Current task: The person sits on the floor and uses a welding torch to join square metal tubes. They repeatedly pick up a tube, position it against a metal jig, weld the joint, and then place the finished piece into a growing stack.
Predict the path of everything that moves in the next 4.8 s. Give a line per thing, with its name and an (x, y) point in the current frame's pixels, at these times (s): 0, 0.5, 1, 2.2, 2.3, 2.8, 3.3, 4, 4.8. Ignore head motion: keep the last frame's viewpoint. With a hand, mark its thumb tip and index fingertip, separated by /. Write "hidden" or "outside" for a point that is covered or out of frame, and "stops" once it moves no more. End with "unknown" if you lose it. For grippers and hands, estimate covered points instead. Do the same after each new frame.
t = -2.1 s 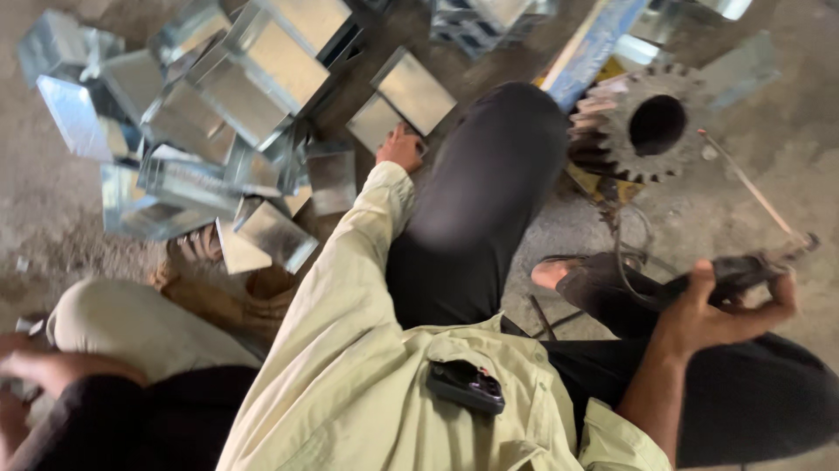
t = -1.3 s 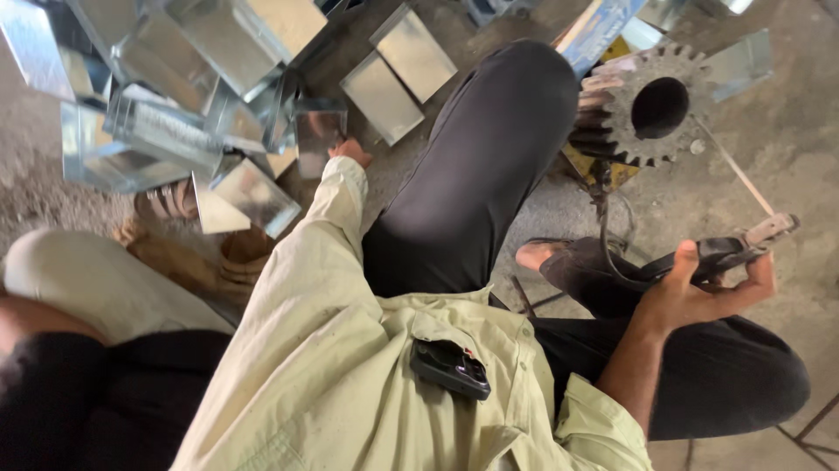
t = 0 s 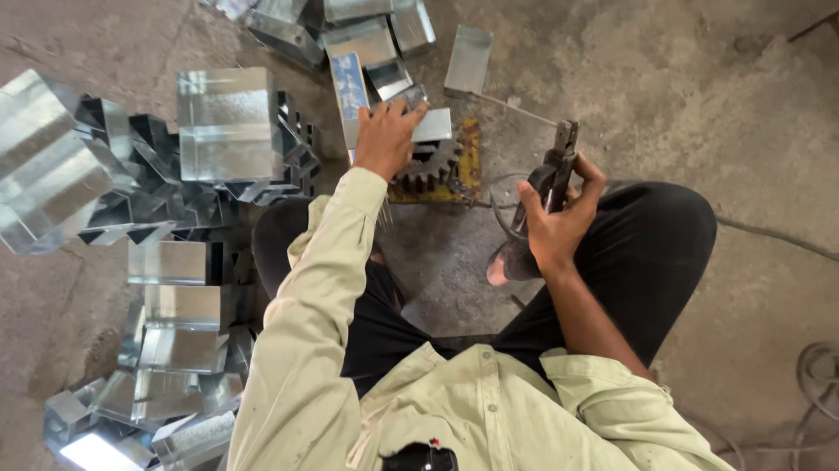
welding electrode holder with rod: (556, 173) (539, 174) (541, 169) (543, 161) (542, 163) (558, 160) (555, 164) (537, 167) (536, 170)
square galvanized metal tube: (422, 127) (429, 109) (427, 108) (427, 108) (427, 108) (427, 108) (408, 85) (408, 91) (408, 97)
left hand: (405, 143)/(422, 104) (415, 136)/(417, 88) (371, 100)/(379, 59) (373, 89)/(375, 53) (375, 90)/(375, 52) (383, 82)/(375, 45) (413, 82)/(397, 79) (401, 96)/(407, 105) (404, 102)/(412, 110)
right hand: (522, 186)/(574, 158) (502, 188)/(554, 154) (503, 186)/(556, 153) (507, 185)/(553, 152) (506, 183)/(554, 150) (516, 180)/(571, 147) (515, 182)/(572, 149) (500, 189)/(552, 152) (501, 190)/(546, 159)

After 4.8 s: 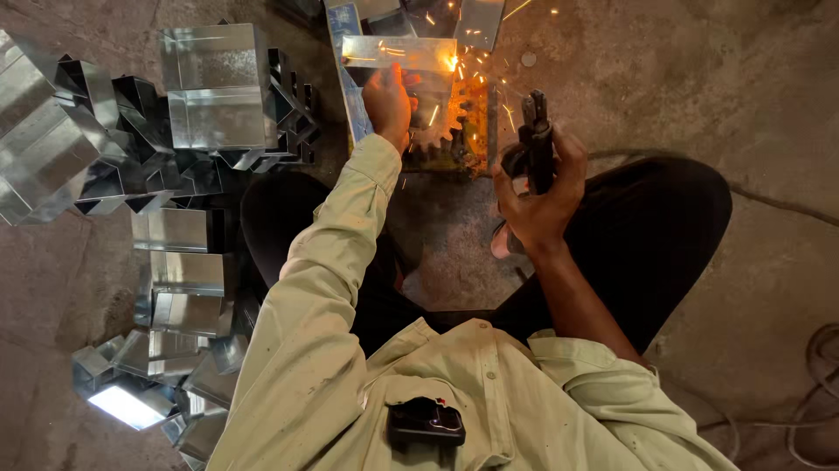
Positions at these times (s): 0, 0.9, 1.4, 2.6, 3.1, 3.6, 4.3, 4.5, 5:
welding electrode holder with rod: (537, 144) (549, 138) (553, 139) (543, 149) (546, 148) (557, 144) (559, 144) (553, 143) (548, 140)
square galvanized metal tube: (399, 58) (399, 54) (406, 83) (415, 93) (415, 93) (415, 93) (412, 61) (400, 47) (406, 57)
left hand: (395, 62)/(406, 71) (396, 60)/(405, 70) (406, 59)/(413, 66) (380, 45)/(388, 20) (359, 34)/(366, 15) (346, 21)/(345, 12) (417, 82)/(397, 48) (397, 48)/(384, 38) (402, 63)/(412, 73)
right hand: (499, 166)/(549, 132) (504, 162)/(566, 126) (508, 159)/(571, 123) (505, 175)/(563, 132) (507, 174)/(562, 133) (518, 173)/(570, 134) (517, 164)/(582, 126) (513, 167)/(576, 128) (509, 165)/(567, 124)

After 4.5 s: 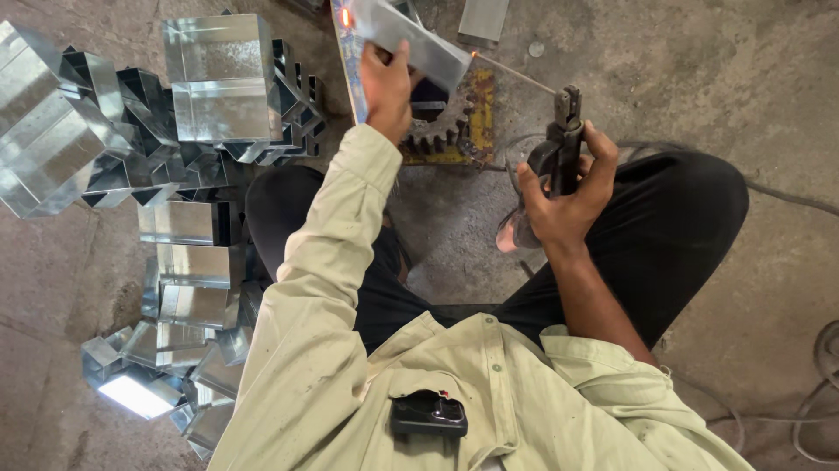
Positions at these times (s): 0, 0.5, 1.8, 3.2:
welding electrode holder with rod: (565, 141) (560, 138) (570, 136) (510, 138)
square galvanized metal tube: (410, 43) (416, 54) (422, 56) hidden
left hand: (408, 44)/(394, 33) (412, 59)/(421, 69) (417, 66)/(423, 76) unknown
right hand: (523, 165)/(588, 126) (520, 162)/(580, 122) (528, 160)/(589, 122) (483, 162)/(530, 121)

